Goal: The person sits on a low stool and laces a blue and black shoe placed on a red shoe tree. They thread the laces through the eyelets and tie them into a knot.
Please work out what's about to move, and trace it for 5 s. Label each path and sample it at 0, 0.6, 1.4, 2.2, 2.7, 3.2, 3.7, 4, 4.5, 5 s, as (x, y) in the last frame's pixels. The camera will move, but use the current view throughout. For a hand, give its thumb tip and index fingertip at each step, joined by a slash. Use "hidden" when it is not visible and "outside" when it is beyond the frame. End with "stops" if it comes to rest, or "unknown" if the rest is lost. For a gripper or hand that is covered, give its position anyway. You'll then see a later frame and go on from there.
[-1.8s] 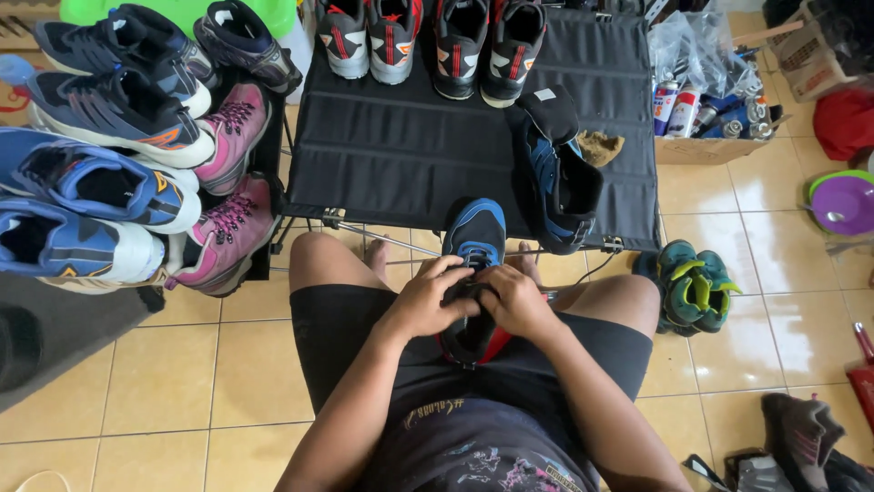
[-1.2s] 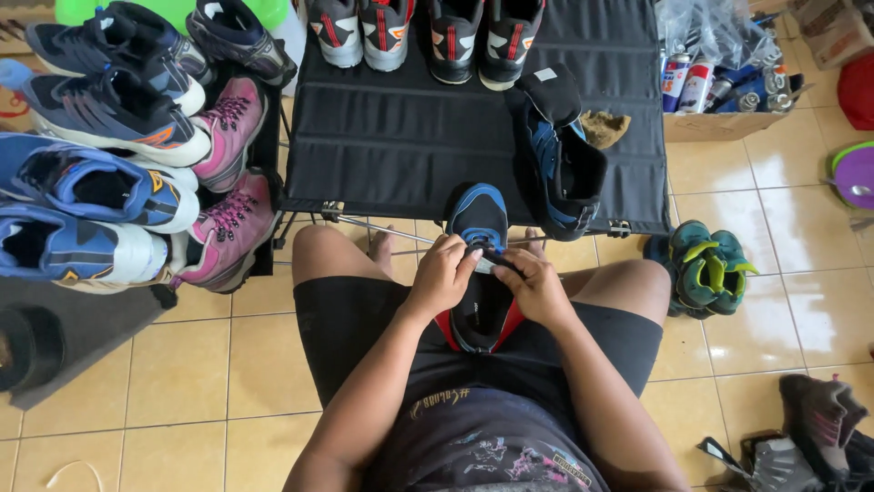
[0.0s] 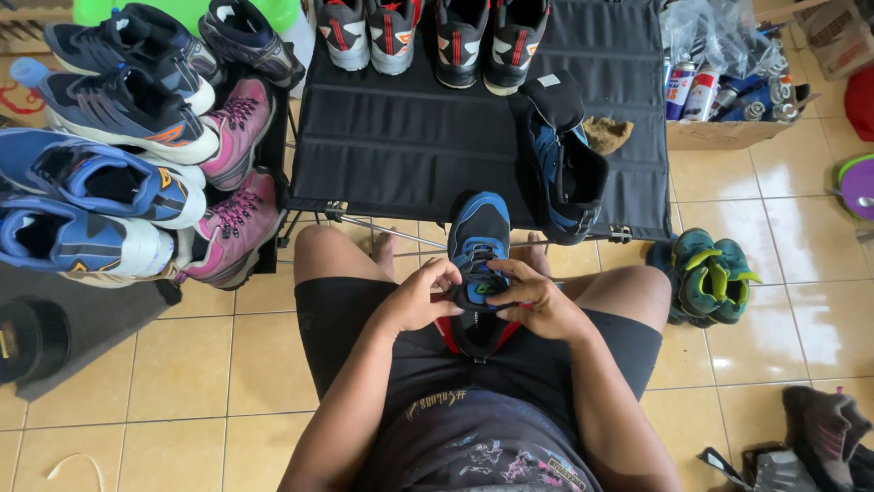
dark gray shoelace: (479, 256) (470, 265) (479, 255) (471, 262) (476, 262) (477, 264) (480, 264) (484, 262) (446, 276) (460, 237)
left hand: (459, 312)/(454, 286) (465, 272)/(464, 262) (453, 291)/(446, 291) (450, 291)/(455, 292) (451, 289)/(455, 290) (452, 289)/(454, 289) (456, 289)/(457, 289) (452, 288)/(457, 289) (310, 232)/(316, 230) (454, 297)/(459, 276)
right hand: (500, 313)/(489, 302) (469, 297)/(460, 256) (621, 160)/(597, 168) (458, 305)/(456, 294) (468, 298)/(470, 291) (466, 302)/(471, 297) (468, 302)/(478, 299) (463, 301)/(475, 298) (488, 286)/(498, 271) (484, 318)/(493, 288)

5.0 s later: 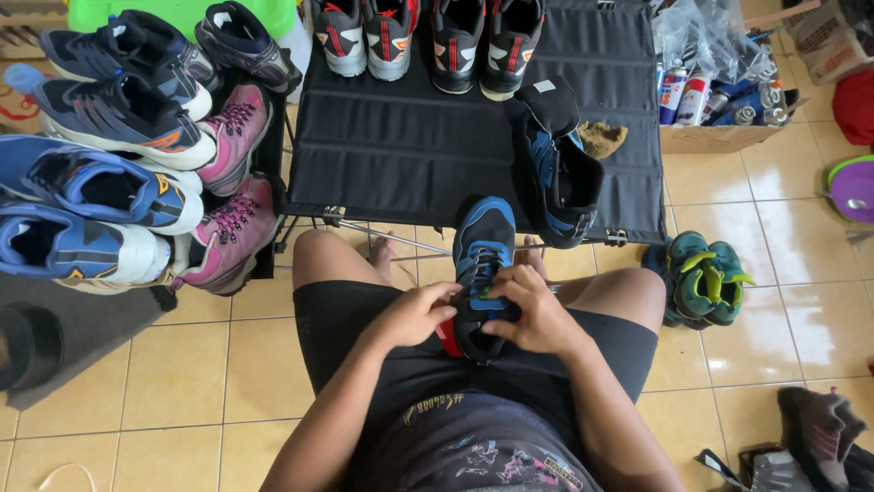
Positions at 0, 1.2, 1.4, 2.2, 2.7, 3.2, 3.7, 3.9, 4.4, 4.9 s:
blue and black shoe: (482, 276) (459, 255) (439, 232) (455, 240) (452, 240) (453, 233) (453, 238) (468, 248) stops
dark gray shoelace: (482, 268) (482, 268) (482, 268) (482, 268) (482, 268) (482, 268) (482, 268) (482, 268) (482, 268) (461, 251)
left hand: (451, 304)/(456, 283) (453, 242)/(457, 240) (444, 239)/(428, 217) (411, 220)/(427, 218) (415, 213)/(428, 223) (418, 222)/(427, 222) (425, 218)/(432, 224) (436, 224)/(431, 231) (456, 299)/(455, 265) (450, 289)/(445, 278)
right hand: (481, 325)/(490, 296) (503, 265)/(511, 271) (514, 263)/(525, 262) (489, 276)/(483, 277) (473, 288)/(517, 264) (482, 278)/(503, 249) (482, 273)/(495, 270) (483, 277)/(498, 273) (462, 295)/(483, 276) (506, 271)/(503, 272)

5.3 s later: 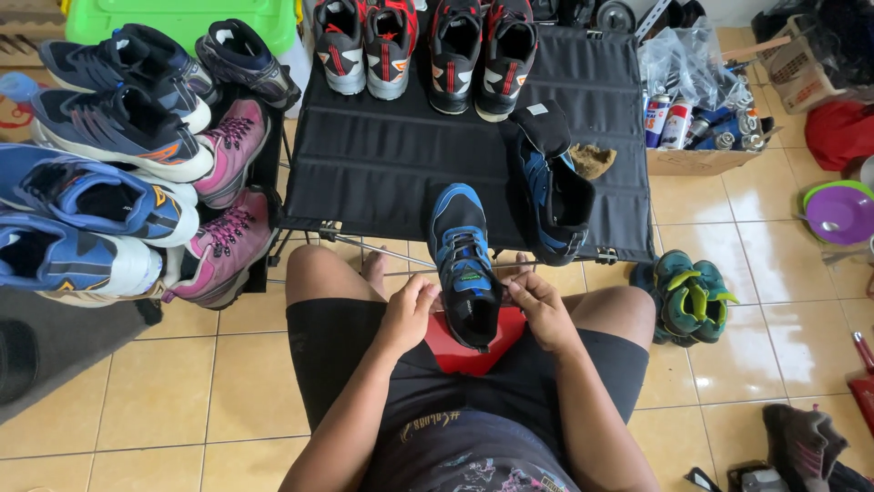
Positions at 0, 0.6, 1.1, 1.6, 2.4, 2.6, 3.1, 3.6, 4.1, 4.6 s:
dark gray shoelace: (466, 264) (465, 271) (465, 251) (467, 260) (468, 262) (463, 264) (464, 276) stops
left hand: (436, 285)/(436, 294) (470, 296)/(467, 272) (465, 253)/(466, 261) (456, 260)/(458, 268) (469, 275)/(468, 284) (463, 267)/(465, 279) (412, 271)/(414, 289) (399, 265)/(404, 275) (446, 292)/(450, 271) (434, 289)/(435, 296)
right hand: (510, 280)/(506, 292) (481, 288)/(484, 287) (449, 298)/(460, 292) (471, 263)/(470, 259) (469, 281)/(474, 267) (476, 284)/(470, 275) (568, 263)/(549, 265) (563, 269)/(552, 277) (483, 306)/(488, 296) (493, 292)/(494, 296)

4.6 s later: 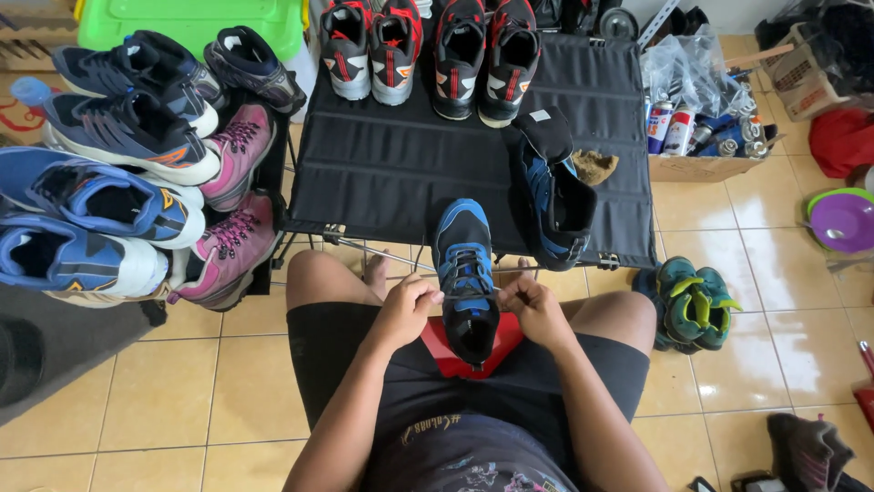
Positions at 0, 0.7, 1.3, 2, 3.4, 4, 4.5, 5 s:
dark gray shoelace: (468, 287) (475, 278) (475, 282) (468, 266) (457, 282) (458, 280) (437, 306) (473, 265)
left hand: (438, 293)/(439, 300) (479, 298)/(483, 300) (464, 300)/(484, 297) (471, 304)/(489, 290) (451, 320)/(456, 319) (457, 320)/(440, 315) (368, 375)/(375, 333) (479, 302)/(467, 291)
right hand: (497, 296)/(498, 300) (499, 301)/(500, 303) (490, 323)/(486, 314) (465, 347)/(463, 333) (472, 296)/(482, 293) (466, 297)/(475, 294) (471, 298)/(482, 293) (480, 303)/(493, 301)

